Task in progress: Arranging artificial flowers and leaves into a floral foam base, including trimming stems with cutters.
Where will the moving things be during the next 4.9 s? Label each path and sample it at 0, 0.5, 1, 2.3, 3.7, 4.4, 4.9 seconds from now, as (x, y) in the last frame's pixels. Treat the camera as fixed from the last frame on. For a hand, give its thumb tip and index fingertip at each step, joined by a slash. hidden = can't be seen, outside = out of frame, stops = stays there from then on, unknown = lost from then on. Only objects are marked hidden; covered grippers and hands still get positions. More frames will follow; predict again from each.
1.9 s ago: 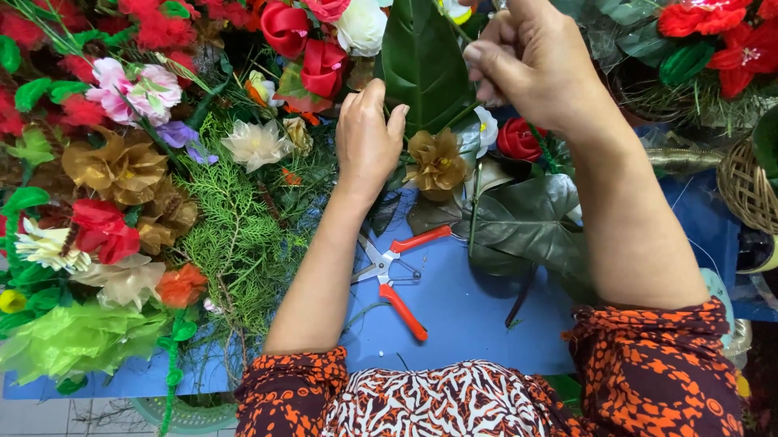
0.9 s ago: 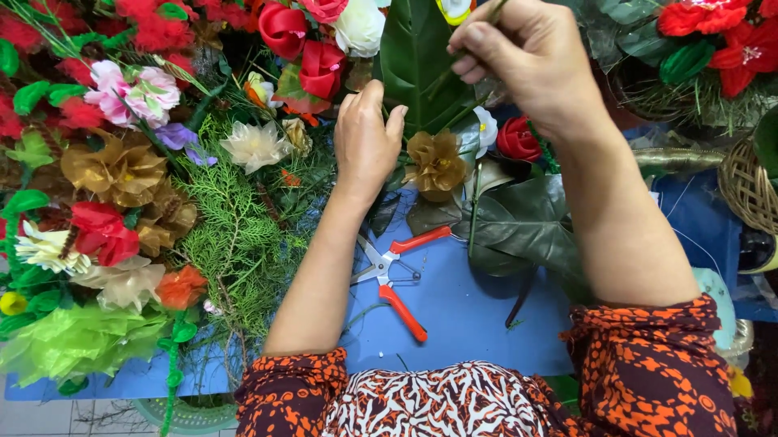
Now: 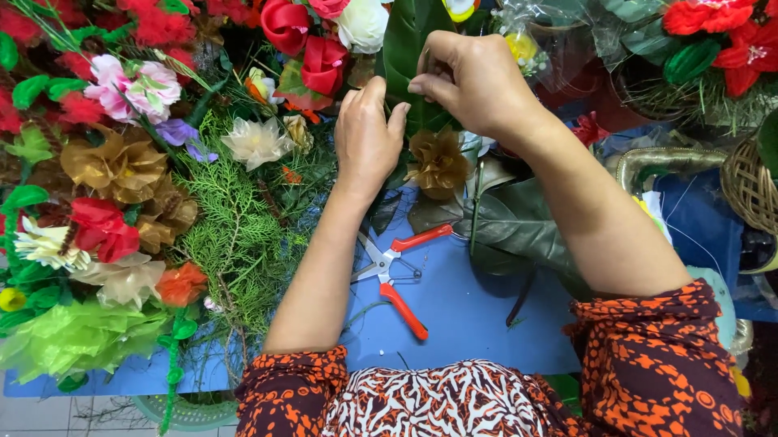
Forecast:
thin green stem: (427, 67) (417, 86) (424, 96) (427, 101) stops
left hand: (404, 106)/(383, 103) (405, 106)/(383, 104) (405, 106)/(384, 100) (405, 106)/(383, 105) (410, 104)/(386, 77) (389, 93)/(375, 86) (388, 92)/(380, 96)
right hand: (412, 83)/(431, 77) (415, 70)/(428, 65) (418, 83)/(428, 82) (427, 96)/(433, 87) (515, 54)/(501, 57) (473, 106)/(475, 97) (477, 104)/(469, 108)

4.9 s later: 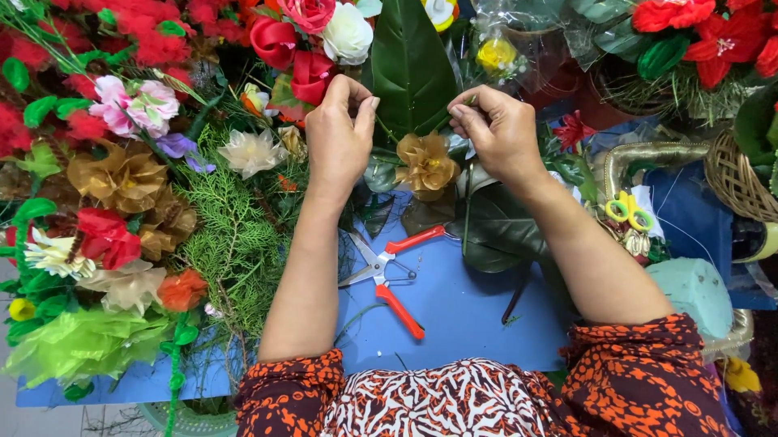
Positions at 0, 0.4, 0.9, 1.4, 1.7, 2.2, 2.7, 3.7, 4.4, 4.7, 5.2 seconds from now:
long green stem: (468, 209) (468, 209) (468, 209) (468, 209) (468, 209) (468, 209) (468, 209) (490, 204) (510, 130) (518, 115) (516, 109)
left hand: (372, 99)/(364, 103) (374, 101)/(367, 106) (375, 100)/(370, 104) (366, 90)/(357, 86) (355, 78)/(345, 74) (369, 226)/(371, 187) (376, 216)/(375, 174) (359, 231)/(354, 213) (356, 185)/(358, 171) (353, 131)/(352, 115) (355, 130)/(359, 115)
right hand: (457, 106)/(450, 111) (457, 111)/(449, 117) (453, 107)/(451, 109) (478, 131)/(477, 104) (495, 182)/(489, 156) (452, 250)/(443, 224) (412, 258)/(410, 239) (496, 212)/(495, 195) (504, 132)/(503, 117) (521, 110)/(518, 99) (517, 108)/(514, 97)

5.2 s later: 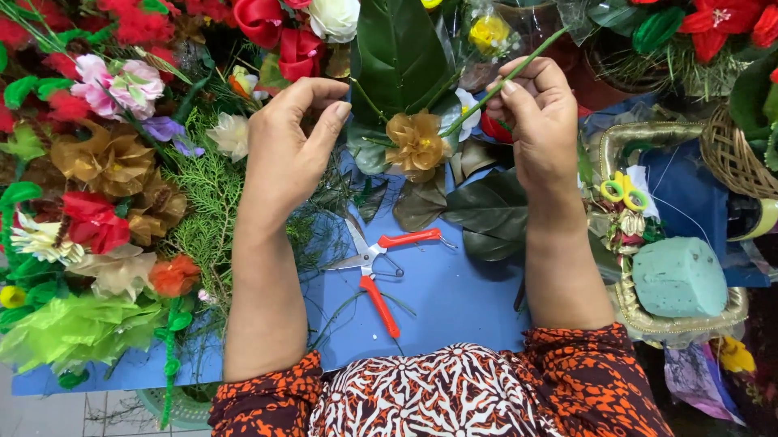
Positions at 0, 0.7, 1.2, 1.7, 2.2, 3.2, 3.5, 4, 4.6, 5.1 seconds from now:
long green stem: (506, 80) (433, 50) (403, 71) (419, 38) (395, 39) (388, 30) (491, 46) (494, 111) (482, 2) (449, 186)
left hand: (342, 106)/(346, 91) (356, 101)/(354, 79) (351, 94)/(353, 67) (356, 96)/(349, 65) (377, 97)/(359, 82) (380, 100)/(364, 116) stops
right hand: (508, 83)/(505, 72) (442, 53)/(439, 54) (409, 77)/(414, 81) (427, 54)/(426, 51) (401, 65)/(411, 58) (394, 41)/(408, 44) (467, 44)/(479, 64) (471, 136)/(503, 122) (471, 16)/(459, 21) (464, 198)/(470, 196)

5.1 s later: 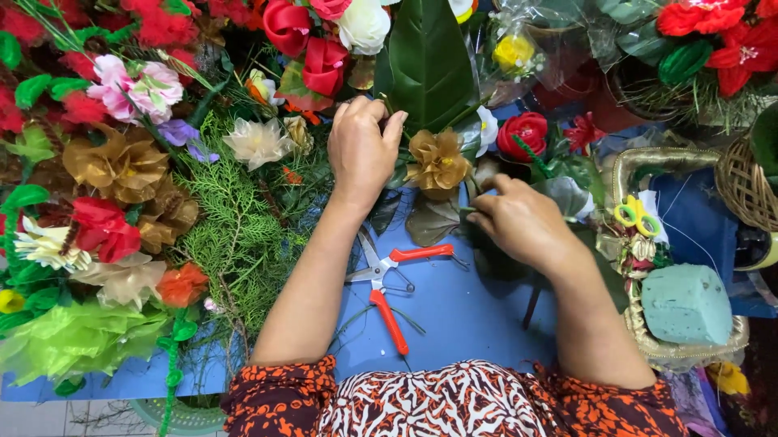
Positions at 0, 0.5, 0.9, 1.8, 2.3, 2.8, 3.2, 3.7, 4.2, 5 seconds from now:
long green stem: (474, 210) (501, 211) (538, 88) (438, 82) (436, 88) (432, 90) (431, 91) (440, 93) stops
right hand: (480, 217)/(485, 215) (509, 222)/(503, 207) (527, 103)/(503, 111) (433, 90)/(440, 93) (434, 96)/(436, 101) (429, 101)/(436, 104) (429, 97)/(431, 83) (442, 96)/(442, 94) stops

